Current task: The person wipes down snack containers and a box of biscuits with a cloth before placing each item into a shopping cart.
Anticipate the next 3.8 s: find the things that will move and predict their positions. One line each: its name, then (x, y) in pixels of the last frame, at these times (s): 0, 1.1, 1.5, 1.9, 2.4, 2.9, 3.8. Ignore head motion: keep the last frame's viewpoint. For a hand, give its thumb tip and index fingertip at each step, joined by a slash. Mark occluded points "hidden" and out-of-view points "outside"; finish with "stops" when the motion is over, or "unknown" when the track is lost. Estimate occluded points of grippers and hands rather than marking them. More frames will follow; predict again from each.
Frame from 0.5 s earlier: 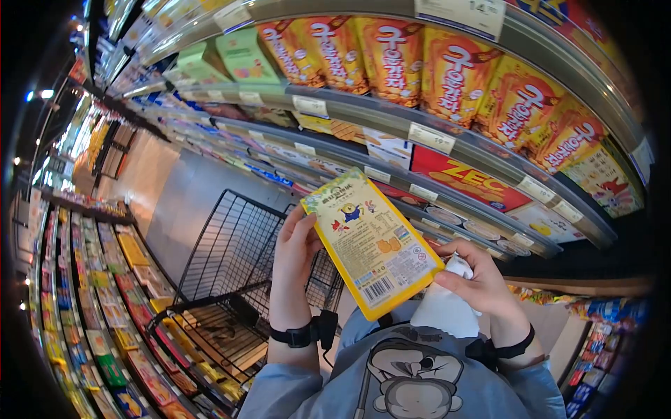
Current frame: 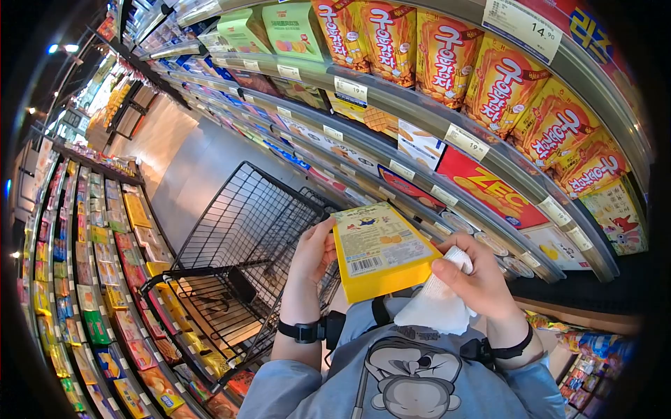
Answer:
yellow cartoon biscuit box: (382, 249) (414, 243) (439, 249) (496, 256) (492, 263) (481, 299) (485, 269)
white cloth: (438, 300) (485, 285) (497, 305) (503, 318) (516, 327) (532, 350) (553, 296)
left hand: (330, 218)/(341, 223) (367, 221)/(352, 195) (401, 229)/(397, 200) unknown
right hand: (433, 267)/(437, 260) (463, 282)/(485, 240) (481, 298)/(502, 261) (493, 305)/(516, 275) (504, 315)/(537, 288) (519, 346)/(533, 329) (535, 325)/(557, 291)

